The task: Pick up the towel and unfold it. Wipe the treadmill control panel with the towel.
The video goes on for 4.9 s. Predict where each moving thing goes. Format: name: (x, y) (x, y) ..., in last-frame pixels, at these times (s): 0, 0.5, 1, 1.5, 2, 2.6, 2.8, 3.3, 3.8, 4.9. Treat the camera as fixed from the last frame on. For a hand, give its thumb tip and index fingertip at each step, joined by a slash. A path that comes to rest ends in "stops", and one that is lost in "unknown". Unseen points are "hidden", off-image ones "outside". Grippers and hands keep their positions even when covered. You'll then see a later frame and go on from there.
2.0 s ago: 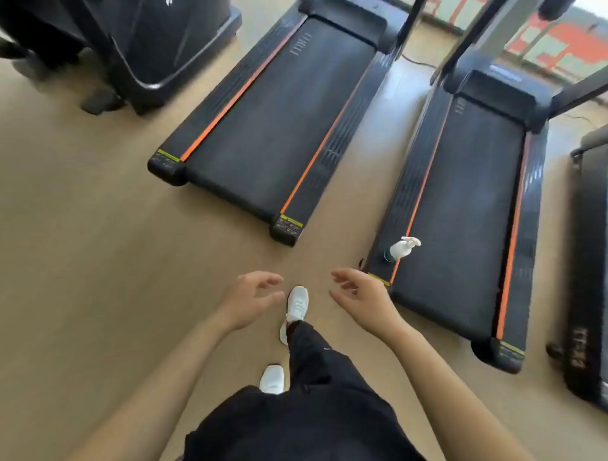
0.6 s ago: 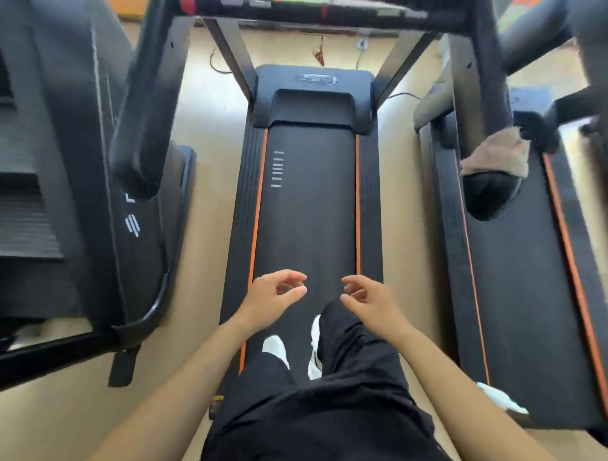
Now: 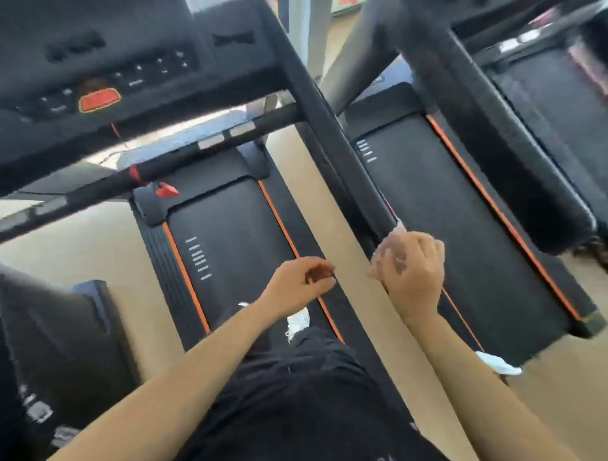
pink towel: (389, 247) (400, 244) (342, 198) (262, 101) outside outside outside outside outside outside
left hand: (331, 282)/(333, 271) (399, 243)/(396, 238) (346, 208)/(345, 206) (265, 89)/(260, 92) outside outside outside outside outside outside
right hand: (396, 249)/(397, 237) (403, 261)/(404, 249) (334, 219)/(350, 215) (299, 172)/(300, 166) (222, 22)/(219, 20) outside outside outside outside outside

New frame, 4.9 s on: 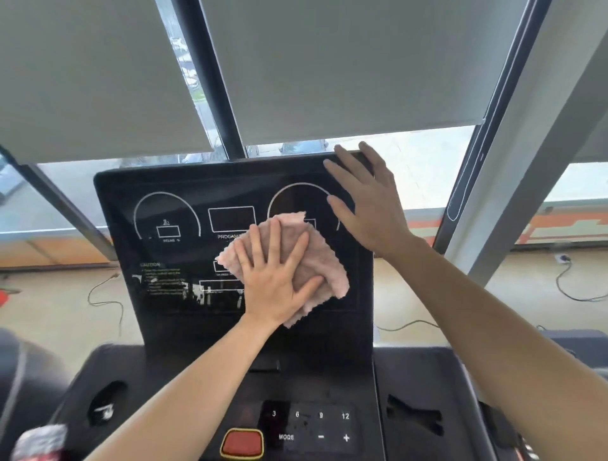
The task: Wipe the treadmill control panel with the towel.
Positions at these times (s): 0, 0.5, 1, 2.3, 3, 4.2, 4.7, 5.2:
pink towel: (283, 268) (264, 277) (230, 204) (156, 212) (178, 311) (268, 346) (346, 363) (343, 371)
left hand: (319, 275)/(302, 230) (296, 282)/(283, 241) (263, 204)/(241, 161) (177, 194)/(147, 168) (193, 302)/(156, 286) (293, 346)/(256, 321) (382, 381)/(367, 338) (270, 395)/(267, 364)
right hand: (332, 194)/(330, 161) (315, 206)/(318, 164) (308, 195)/(309, 162) (251, 194)/(250, 161) (209, 217)/(197, 175) (350, 372)/(358, 327) (389, 390)/(402, 353) (353, 392)/(345, 362)

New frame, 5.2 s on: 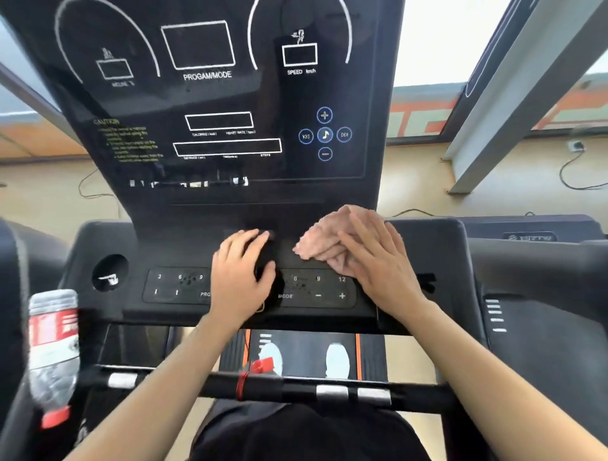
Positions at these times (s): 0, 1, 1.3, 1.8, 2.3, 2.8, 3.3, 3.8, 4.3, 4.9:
pink towel: (342, 240) (248, 246) (201, 251) (158, 278) (166, 273) (217, 284) (298, 286) (342, 311) (351, 333) (258, 282)
left hand: (268, 262)/(263, 235) (146, 291)/(130, 265) (143, 313)/(131, 282) (112, 307)/(115, 291) (170, 292)/(190, 265) (232, 303)/(233, 267) (321, 311)/(316, 267) (346, 325)/(368, 315) (286, 349)/(299, 324) (184, 355)/(199, 331)
right hand: (352, 258)/(344, 232) (238, 261)/(219, 228) (197, 268)/(166, 237) (147, 303)/(145, 265) (263, 325)/(312, 311) (299, 337)/(328, 315) (336, 352)/(350, 330) (370, 374)/(376, 348) (355, 331)/(355, 322) (268, 305)/(262, 288)

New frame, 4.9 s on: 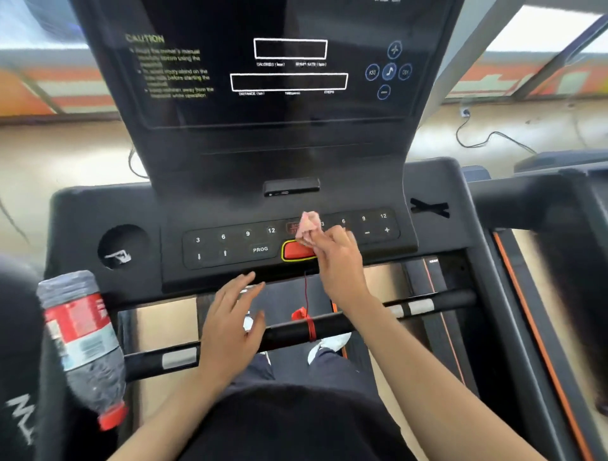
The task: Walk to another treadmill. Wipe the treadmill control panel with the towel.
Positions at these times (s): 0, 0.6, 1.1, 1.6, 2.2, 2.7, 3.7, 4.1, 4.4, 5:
pink towel: (310, 229) (349, 368) outside outside outside outside outside outside outside outside
left hand: (257, 310)/(260, 287) (331, 374)/(339, 343) outside outside outside outside outside outside outside outside
right hand: (324, 249)/(315, 234) (356, 369)/(354, 355) outside outside outside outside outside outside outside outside

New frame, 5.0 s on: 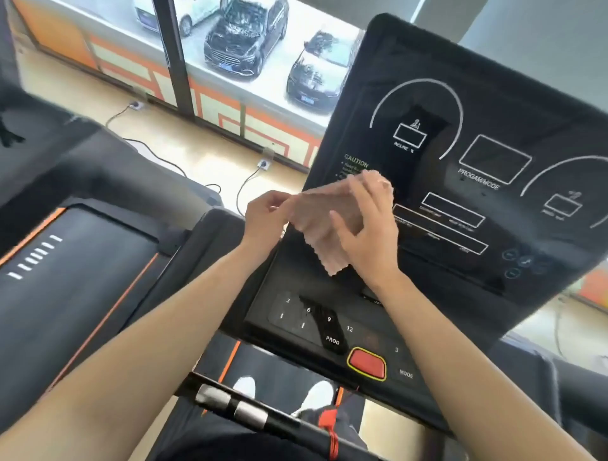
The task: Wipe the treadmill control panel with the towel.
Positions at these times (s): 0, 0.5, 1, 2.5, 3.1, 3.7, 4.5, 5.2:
pink towel: (337, 217) (343, 208) (402, 118) (510, 177) (484, 232) (564, 226) (545, 276) (586, 244)
left hand: (296, 200)/(296, 202) (287, 209)/(294, 208) (304, 234)/(297, 208) (350, 281)/(358, 252) (360, 282)/(359, 253) (381, 304)/(392, 273) (383, 301)/(396, 272) (383, 299)/(395, 270)
right hand: (335, 211)/(349, 179) (314, 226)/(299, 195) (358, 131)/(367, 77) (465, 161)/(523, 131) (449, 213)/(506, 190) (543, 205)/(598, 202) (542, 264)/(594, 265) (590, 228)/outside

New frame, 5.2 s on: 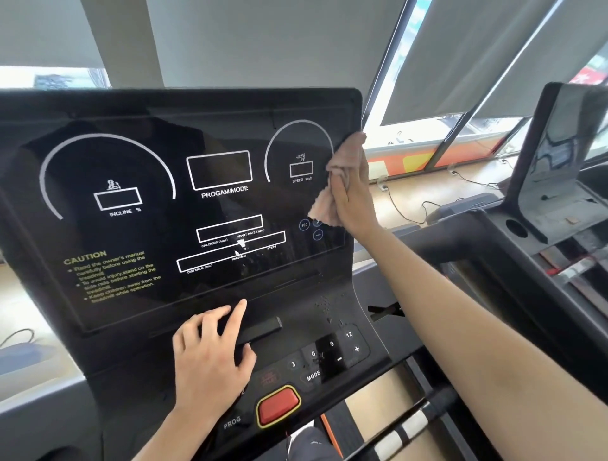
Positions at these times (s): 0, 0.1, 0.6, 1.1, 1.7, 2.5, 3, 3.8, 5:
pink towel: (340, 181) (339, 210) (340, 276) (319, 279) (311, 275) (285, 294) (214, 324) (160, 360) (260, 333)
left hand: (242, 346)/(236, 307) (242, 346)/(236, 307) (239, 345)/(234, 305) (236, 351)/(234, 308) (278, 325)/(290, 284) (194, 367)/(193, 330) (135, 412)/(112, 369) (167, 417)/(159, 376) (302, 373)/(277, 330)
right hand: (332, 170)/(344, 148) (332, 203)/(344, 181) (329, 289)/(340, 262) (301, 313)/(297, 277) (314, 309)/(296, 290) (283, 306)/(287, 281) (203, 348)/(187, 317) (220, 351)/(211, 341) (349, 339)/(357, 311)

